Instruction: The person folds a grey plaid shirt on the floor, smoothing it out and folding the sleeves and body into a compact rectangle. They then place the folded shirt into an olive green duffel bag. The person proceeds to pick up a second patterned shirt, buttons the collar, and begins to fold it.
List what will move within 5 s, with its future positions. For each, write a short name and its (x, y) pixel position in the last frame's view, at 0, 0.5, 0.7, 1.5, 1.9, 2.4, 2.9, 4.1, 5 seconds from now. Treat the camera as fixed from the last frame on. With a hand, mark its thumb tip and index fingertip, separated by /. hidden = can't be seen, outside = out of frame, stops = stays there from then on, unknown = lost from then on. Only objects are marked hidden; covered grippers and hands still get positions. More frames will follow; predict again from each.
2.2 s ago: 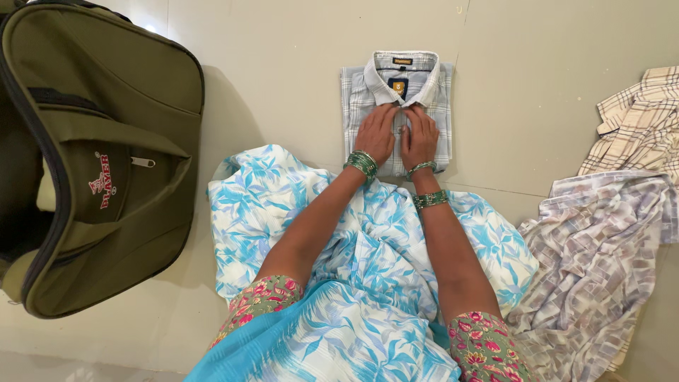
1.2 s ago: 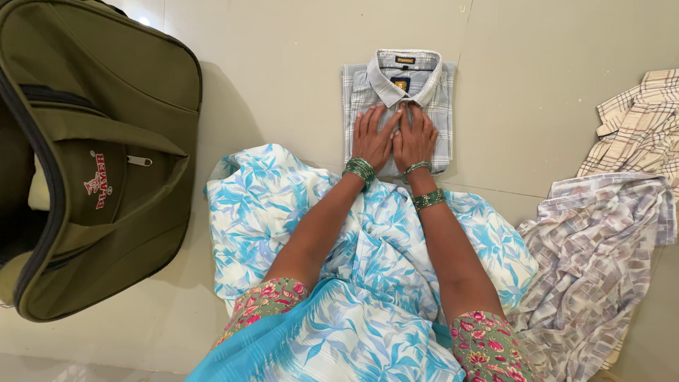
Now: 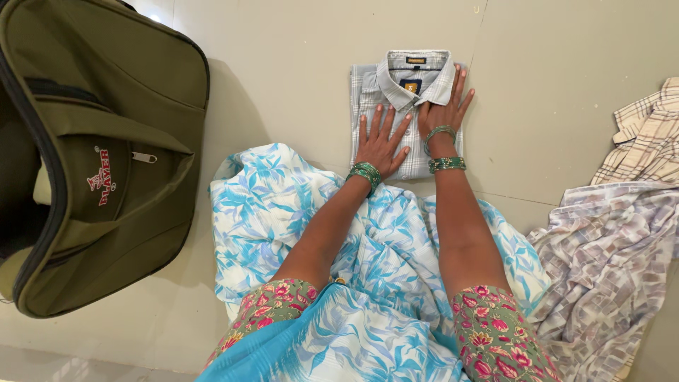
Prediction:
left hand: (408, 147)/(409, 116) (405, 146)/(408, 115) (404, 146)/(407, 115) (384, 104)/(375, 73) (367, 84)/(355, 52) (399, 135)/(403, 108) (399, 137)/(406, 110) (397, 141)/(403, 115) (371, 103)/(369, 80)
right hand: (427, 98)/(451, 70) (411, 130)/(416, 113) (409, 131)/(414, 107) (401, 129)/(412, 100) (402, 130)/(412, 101) (407, 126)/(412, 100) (417, 109)/(438, 90) (411, 116)/(430, 102) (410, 118)/(426, 103)

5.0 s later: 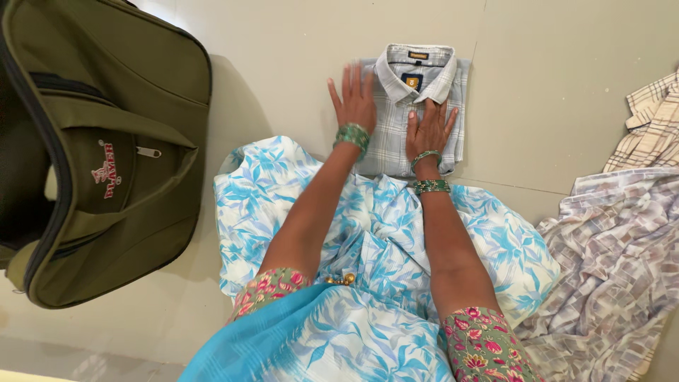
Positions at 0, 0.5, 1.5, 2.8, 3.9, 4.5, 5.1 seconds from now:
left hand: (372, 99)/(370, 76) (401, 132)/(408, 109) (404, 135)/(408, 106) (381, 115)/(373, 82) (413, 145)/(408, 111) stops
right hand: (412, 113)/(428, 97) (410, 117)/(414, 100) (427, 87)/(449, 56) (404, 128)/(411, 100) (406, 127)/(416, 101) (425, 104)/(439, 84) (427, 98)/(454, 75)

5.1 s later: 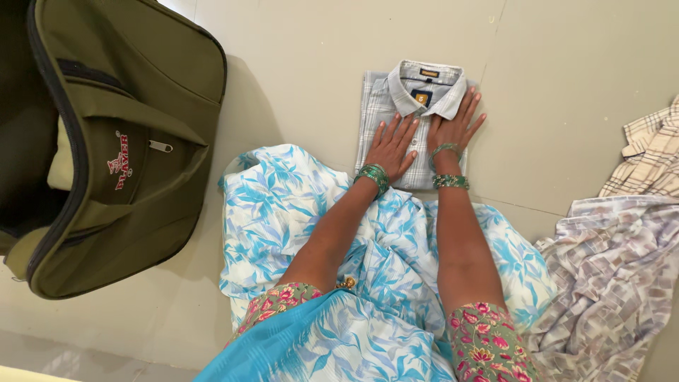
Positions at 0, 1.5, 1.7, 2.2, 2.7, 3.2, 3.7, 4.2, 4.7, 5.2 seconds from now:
left hand: (414, 153)/(415, 121) (411, 154)/(399, 123) (410, 154)/(399, 124) unknown
right hand: (436, 110)/(463, 91) (420, 133)/(440, 119) (423, 130)/(446, 114) (440, 116)/(468, 90) (454, 134)/(479, 116) (404, 143)/(439, 124) (402, 145)/(438, 125) (408, 141)/(436, 123) (421, 142)/(442, 124) (418, 141)/(435, 127)

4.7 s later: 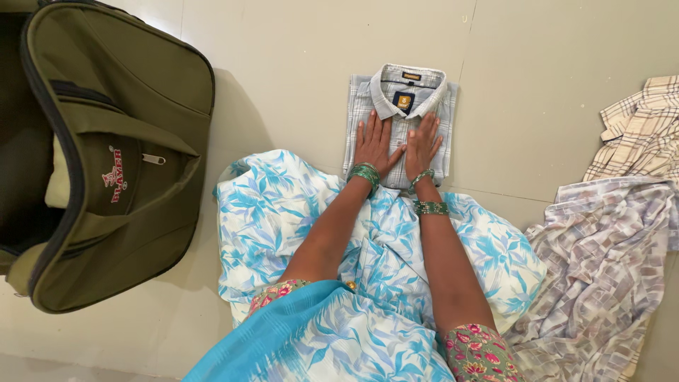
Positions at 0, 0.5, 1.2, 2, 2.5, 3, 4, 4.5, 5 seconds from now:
left hand: (403, 145)/(386, 114) (402, 143)/(389, 113) (403, 140)/(389, 111) (375, 98)/(363, 65) (402, 132)/(397, 116) (405, 129)/(400, 105) (401, 140)/(404, 111) (401, 138)/(404, 111) unknown
right hand: (410, 133)/(430, 114) (407, 133)/(424, 117) (414, 116)/(431, 94) (417, 112)/(436, 91) (418, 116)/(432, 97) (414, 118)/(413, 106) (416, 111)/(435, 89) (425, 102)/(445, 82) (441, 101)/(446, 83)

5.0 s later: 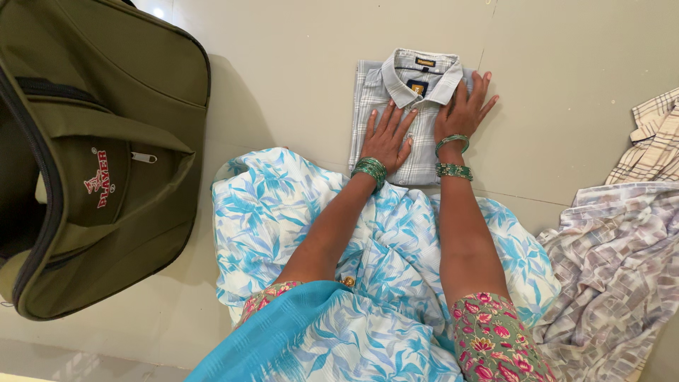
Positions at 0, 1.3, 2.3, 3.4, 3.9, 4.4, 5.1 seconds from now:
right hand: (453, 100)/(460, 81) (414, 124)/(410, 99) (415, 124)/(416, 105) (428, 91)/(451, 67) (400, 80)/(410, 48) (379, 60)/(395, 26) (415, 122)/(432, 93)

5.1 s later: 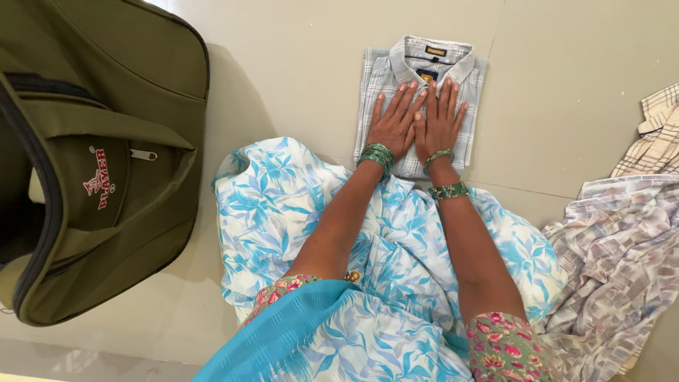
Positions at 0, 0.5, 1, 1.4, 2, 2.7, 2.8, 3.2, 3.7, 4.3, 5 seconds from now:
grey plaid shirt: (421, 109) (421, 109) (421, 109) (421, 109) (421, 109) (421, 109) (421, 109) (421, 109) (421, 109) (421, 109) (418, 143)
left hand: (414, 121)/(424, 90) (406, 124)/(398, 92) (388, 102)/(376, 70) (421, 135)/(422, 101) (417, 130)/(424, 98) (417, 129)/(424, 97) (417, 129)/(424, 97) (419, 131)/(423, 97) (400, 89)/(388, 56) (403, 109)/(392, 76) (406, 147)/(400, 113)
right hand: (420, 112)/(436, 82) (423, 110)/(437, 79) (423, 108)/(438, 76) (426, 100)/(442, 70) (423, 113)/(442, 92) (426, 114)/(445, 92) (427, 114)/(445, 90) (442, 81)/(459, 60) (444, 79)/(459, 59) (444, 80)/(464, 58) (435, 112)/(452, 93)

